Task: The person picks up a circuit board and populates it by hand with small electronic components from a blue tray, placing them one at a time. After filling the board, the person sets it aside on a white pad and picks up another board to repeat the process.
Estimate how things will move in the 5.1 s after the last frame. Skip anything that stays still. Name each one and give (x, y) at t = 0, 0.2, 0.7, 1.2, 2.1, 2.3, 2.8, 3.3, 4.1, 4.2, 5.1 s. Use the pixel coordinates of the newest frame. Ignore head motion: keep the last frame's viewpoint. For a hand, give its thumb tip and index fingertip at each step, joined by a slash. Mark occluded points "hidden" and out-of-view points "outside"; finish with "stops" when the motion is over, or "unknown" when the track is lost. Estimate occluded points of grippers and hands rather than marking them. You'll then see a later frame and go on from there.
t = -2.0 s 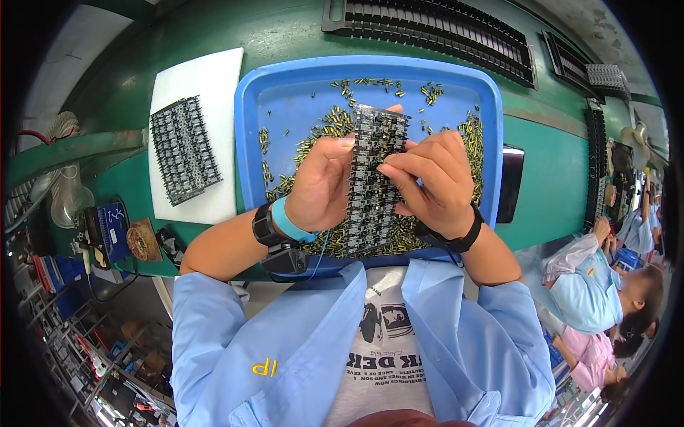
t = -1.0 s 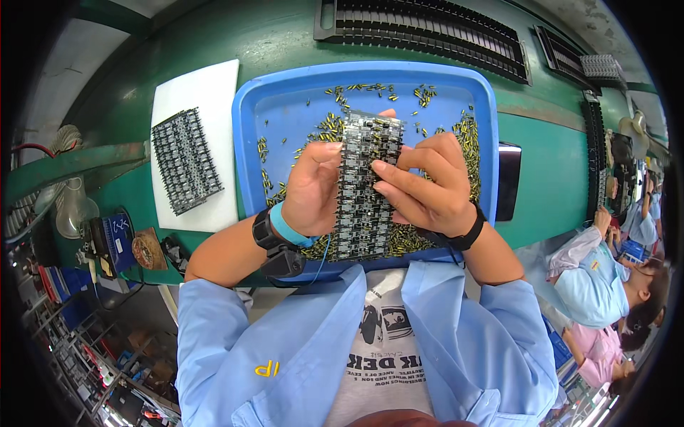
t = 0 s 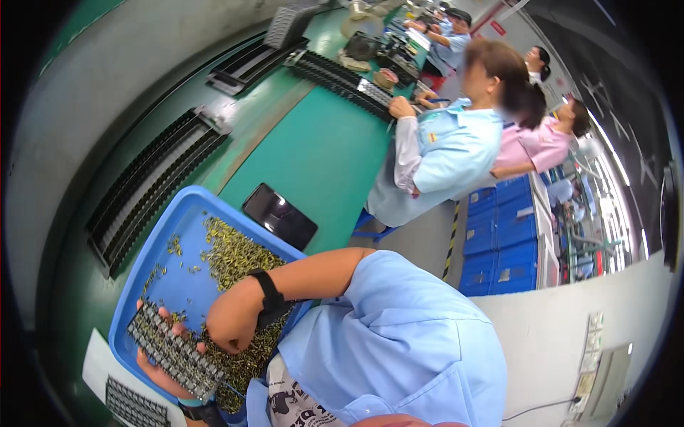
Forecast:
circuit board panel: (175, 350) (174, 349) (173, 346) (175, 355) (186, 341) (187, 340) (192, 336) (192, 338) (189, 339) (189, 338) (173, 346)
small black and yellow capacitor: hidden hidden hidden hidden (179, 293) (178, 292) (189, 328) (190, 333) (182, 333) (182, 332) hidden
left hand: (142, 348)/(140, 305) (140, 345)/(137, 304) (139, 342)/(136, 303) (141, 346)/(143, 309) (146, 339)/(157, 293) (147, 339)/(159, 291) (152, 334)/(165, 291) (153, 334)/(162, 290) (149, 336)/(161, 291) (149, 335)/(161, 290) (138, 342)/(137, 303)
right hand: (243, 346)/(240, 344) (231, 345)/(227, 348) (205, 333)/(202, 336) (167, 300)/(162, 301) (182, 293)/(178, 292) (180, 294)/(177, 293) (197, 323)/(184, 322) (201, 327)/(186, 329) (202, 331)/(183, 334) (201, 330)/(183, 332) (236, 351)/(236, 346)

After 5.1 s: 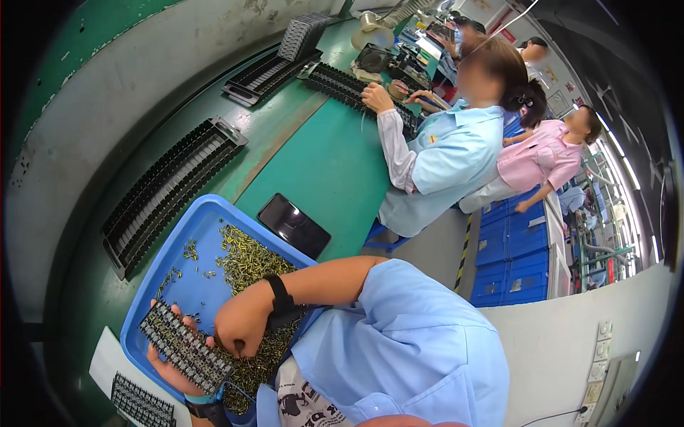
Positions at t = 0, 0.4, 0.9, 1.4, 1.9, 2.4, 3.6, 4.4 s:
circuit board panel: (186, 347) (189, 345) (189, 344) (190, 346) (194, 340) hidden (198, 341) (201, 338)
small black and yellow capacitor: hidden hidden (197, 314) (197, 307) (198, 300) (200, 301) (203, 339) (204, 338)
right hand: (248, 355)/(248, 350) (212, 337)/(219, 334) (202, 309)/(201, 311) (202, 300)/(196, 302) (203, 301)/(194, 299) (206, 304)/(199, 301) (215, 333)/(197, 336) (229, 331)/(201, 339)

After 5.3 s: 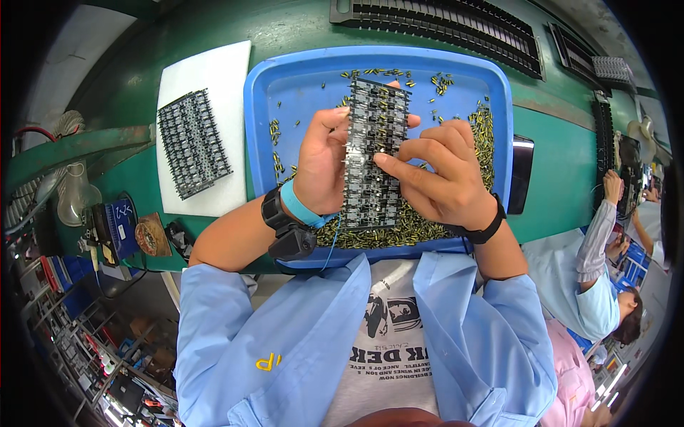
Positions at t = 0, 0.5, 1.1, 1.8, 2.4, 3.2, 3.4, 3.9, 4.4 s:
circuit board panel: (374, 153) (369, 153) (366, 156) (352, 150) (345, 143) (344, 143) (356, 143) (362, 146) (372, 145)
small black and yellow capacitor: hidden hidden hidden hidden hidden (392, 132) (398, 130) (415, 124) (378, 160)
left hand: (345, 105)/(397, 94) (336, 106)/(393, 91) (334, 110)/(388, 95) (321, 108)/(372, 91) (318, 103)/(361, 76) (318, 104)/(358, 79) (317, 102)/(375, 91) (327, 102)/(391, 95) (339, 102)/(404, 107)
right hand: (409, 180)/(382, 162) (396, 176)/(375, 161) (375, 185)/(368, 163) (367, 179)/(365, 155) (393, 195)/(389, 187) (403, 146)/(397, 131) (418, 127)/(410, 117) (422, 129)/(419, 117) (390, 162)/(383, 157)

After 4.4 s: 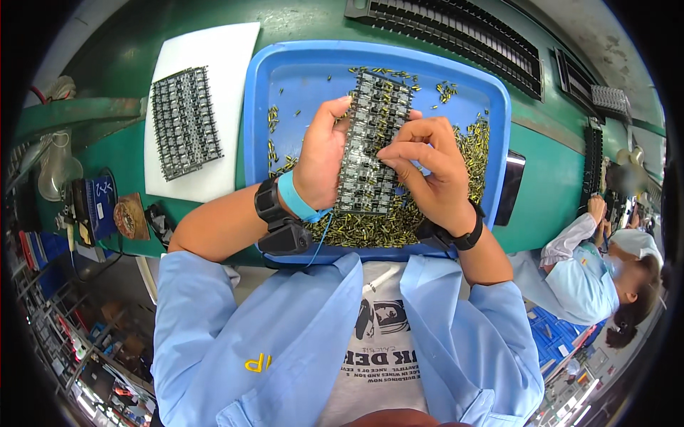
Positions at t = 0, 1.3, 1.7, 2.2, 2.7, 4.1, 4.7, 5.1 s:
circuit board panel: (374, 143) (345, 135) (340, 133) (337, 127) (346, 132) (359, 130) (366, 132) (368, 133)
small black and yellow capacitor: hidden hidden hidden hidden hidden (406, 135) (374, 160) (368, 164)
left hand: (346, 96)/(411, 109) (323, 97)/(361, 94) (321, 89)/(369, 94) (314, 87)/(363, 77) (318, 87)/(370, 81) (316, 81)/(391, 89) (336, 81)/(400, 98) (339, 84)/(401, 101)
right hand: (389, 162)/(385, 156) (371, 172)/(364, 160) (361, 176)/(358, 165) (382, 197)/(382, 187) (369, 210)/(371, 206) (413, 142)/(410, 135) (386, 166)/(382, 155) (382, 171)/(376, 162)

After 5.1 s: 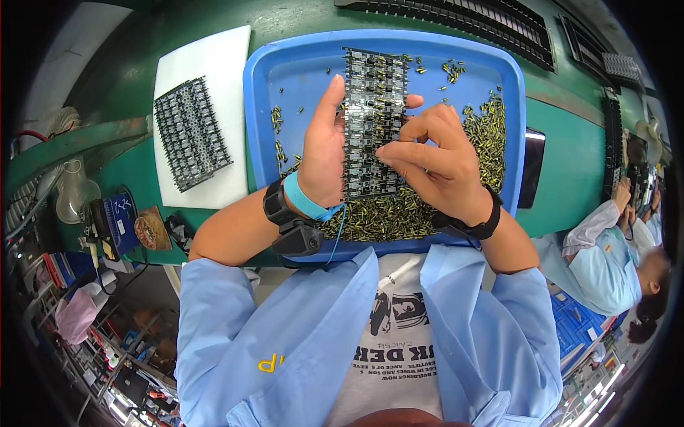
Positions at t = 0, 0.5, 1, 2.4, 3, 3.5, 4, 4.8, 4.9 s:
circuit board panel: (374, 124) (376, 122) hidden (362, 118) (359, 113) (362, 116) (367, 114) stops
small black and yellow capacitor: hidden hidden hidden hidden (418, 131) (412, 139) (375, 158) stops
right hand: (394, 161)/(385, 153) (397, 161)/(387, 153) (398, 163)/(387, 153) (402, 200)/(400, 200) (427, 137)/(421, 127) (421, 144)/(416, 133) (391, 159)/(378, 151) (407, 171)/(381, 157) (407, 172)/(381, 158)

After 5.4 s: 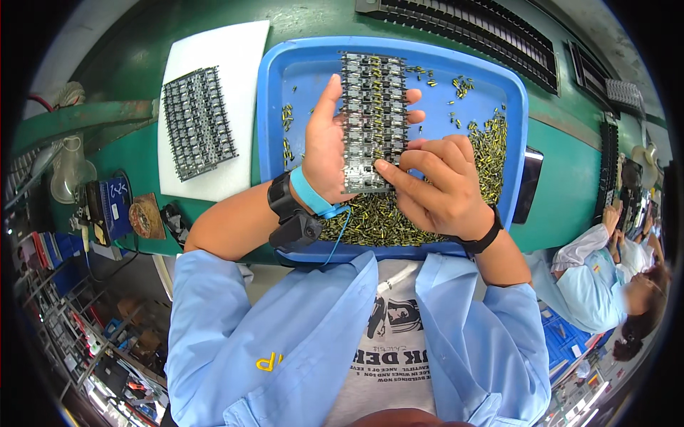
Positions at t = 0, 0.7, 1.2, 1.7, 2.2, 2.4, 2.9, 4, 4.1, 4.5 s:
circuit board panel: (374, 122) (354, 118) (367, 114) (371, 122) (375, 113) (376, 116) (379, 111) (379, 115) stops
small black and yellow capacitor: hidden hidden hidden hidden (434, 135) (435, 142) (401, 165) (387, 179) stops
left hand: (332, 76)/(403, 80) (320, 74)/(378, 71) (328, 70)/(389, 73) (331, 79)/(396, 83) (334, 69)/(400, 68) (335, 75)/(401, 74) (337, 69)/(401, 69) (344, 73)/(400, 76) stops
right hand: (407, 185)/(381, 166) (384, 214)/(389, 208) (404, 199)/(407, 197) (407, 184)/(403, 176) (438, 138)/(437, 122) (438, 145)/(444, 117) (411, 167)/(427, 137) (400, 182)/(391, 178) stops

